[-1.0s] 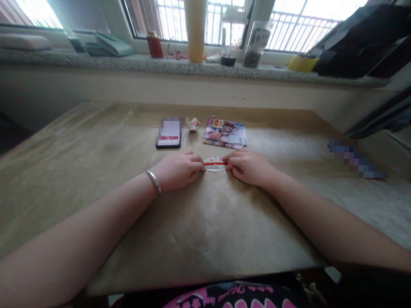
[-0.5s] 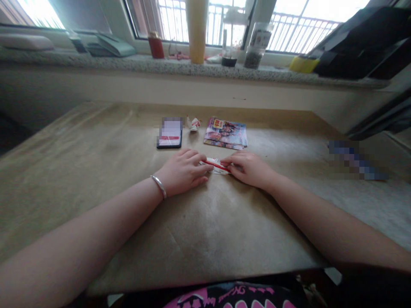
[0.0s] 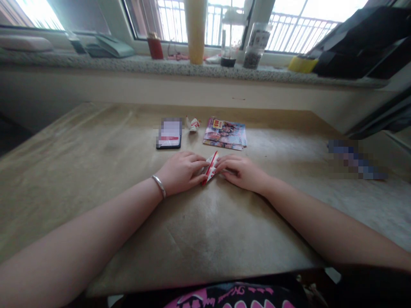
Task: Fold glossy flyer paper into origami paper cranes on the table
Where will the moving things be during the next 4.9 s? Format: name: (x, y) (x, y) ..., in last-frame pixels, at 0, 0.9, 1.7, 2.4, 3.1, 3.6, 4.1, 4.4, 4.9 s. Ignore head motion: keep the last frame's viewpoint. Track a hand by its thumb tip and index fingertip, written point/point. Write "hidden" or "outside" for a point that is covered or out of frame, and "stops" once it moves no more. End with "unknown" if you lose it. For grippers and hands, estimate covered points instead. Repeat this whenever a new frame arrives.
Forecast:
left hand: (208, 177)/(211, 166) (201, 170)/(210, 170) (209, 170)/(204, 171) (207, 173)/(209, 171) (206, 177)/(214, 173) stops
right hand: (224, 173)/(215, 175) (218, 175)/(216, 173) (214, 174)/(215, 172) (216, 168)/(218, 169) (219, 170)/(216, 173) (220, 169)/(219, 169) (220, 170)/(221, 172) stops

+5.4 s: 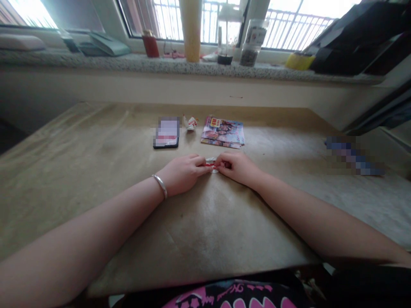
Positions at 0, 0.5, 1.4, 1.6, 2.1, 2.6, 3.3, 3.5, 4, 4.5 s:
left hand: (202, 172)/(213, 169) (203, 171)/(214, 169) (195, 170)/(206, 172) (194, 171)/(204, 173) (198, 172)/(202, 173) (201, 168)/(205, 164) (204, 170)/(208, 151) (204, 170)/(209, 152) (204, 165)/(204, 165) (207, 167)/(210, 167)
right hand: (219, 168)/(217, 168) (222, 169)/(216, 171) (227, 170)/(222, 172) (229, 169)/(223, 172) (230, 169)/(226, 172) (223, 164)/(221, 160) (219, 169)/(216, 159) (220, 169)/(216, 158) (217, 173)/(212, 162) (217, 166)/(216, 169)

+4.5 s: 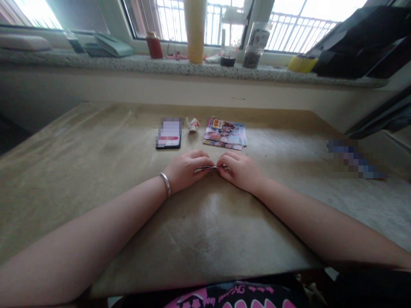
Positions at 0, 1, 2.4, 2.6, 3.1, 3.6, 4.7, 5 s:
left hand: (210, 169)/(213, 168) (208, 171)/(209, 172) (206, 172)/(206, 173) (206, 171)/(205, 173) (206, 172)/(206, 174) (205, 173)/(210, 171) stops
right hand: (220, 167)/(219, 170) (217, 174)/(213, 174) (216, 175)/(214, 175) (215, 175)/(216, 174) (217, 169)/(216, 171) (216, 168)/(216, 170) (220, 171)/(217, 172) (221, 170)/(219, 171)

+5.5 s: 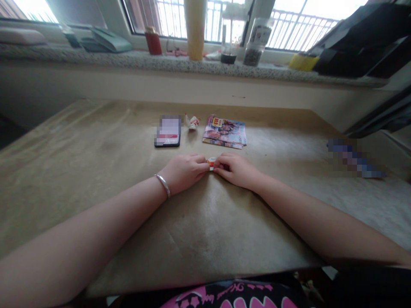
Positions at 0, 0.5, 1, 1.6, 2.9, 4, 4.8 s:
right hand: (215, 169)/(217, 172) (218, 172)/(218, 174) (217, 168)/(221, 172) (218, 169)/(217, 170) (222, 170)/(216, 172) (227, 171)/(224, 173) (230, 170)/(225, 172)

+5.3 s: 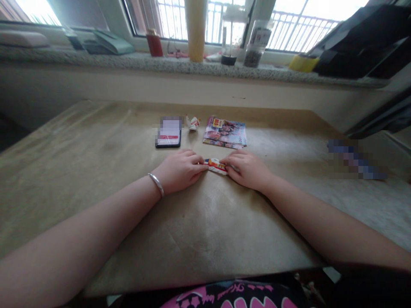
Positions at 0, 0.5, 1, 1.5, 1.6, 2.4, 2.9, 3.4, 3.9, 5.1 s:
left hand: (203, 171)/(209, 169) (205, 175)/(214, 168) (206, 174)/(213, 174) (207, 175)/(213, 169) (207, 172)/(212, 169) (206, 173)/(202, 174) (209, 173)/(204, 173) (209, 172)/(203, 171) (204, 174)/(213, 171) (206, 171)/(213, 170)
right hand: (227, 167)/(220, 165) (226, 167)/(218, 169) (223, 170)/(215, 170) (219, 177)/(217, 175) (219, 176)/(215, 174) (216, 174)/(219, 175) (219, 171)/(218, 174) (215, 171)/(217, 173) (217, 168)/(218, 169) (220, 168)/(216, 170)

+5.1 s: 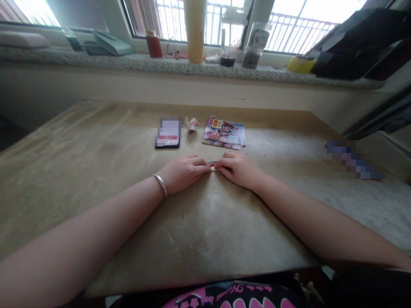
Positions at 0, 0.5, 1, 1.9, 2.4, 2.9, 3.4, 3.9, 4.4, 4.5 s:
left hand: (205, 172)/(212, 171) (207, 174)/(211, 172) (208, 174)/(212, 171) (205, 173)/(211, 171) (200, 173)/(206, 173) (195, 172)/(203, 176) (198, 172)/(202, 176) (204, 174)/(208, 172) (204, 172)/(209, 168) (205, 170)/(211, 159)
right hand: (219, 169)/(216, 170) (218, 169)/(216, 170) (218, 169)/(217, 171) (223, 170)/(220, 171) (225, 170)/(223, 172) (226, 170)/(224, 173) (227, 171)/(224, 173) (225, 170)/(217, 167) (216, 170)/(215, 169) (217, 169)/(216, 169)

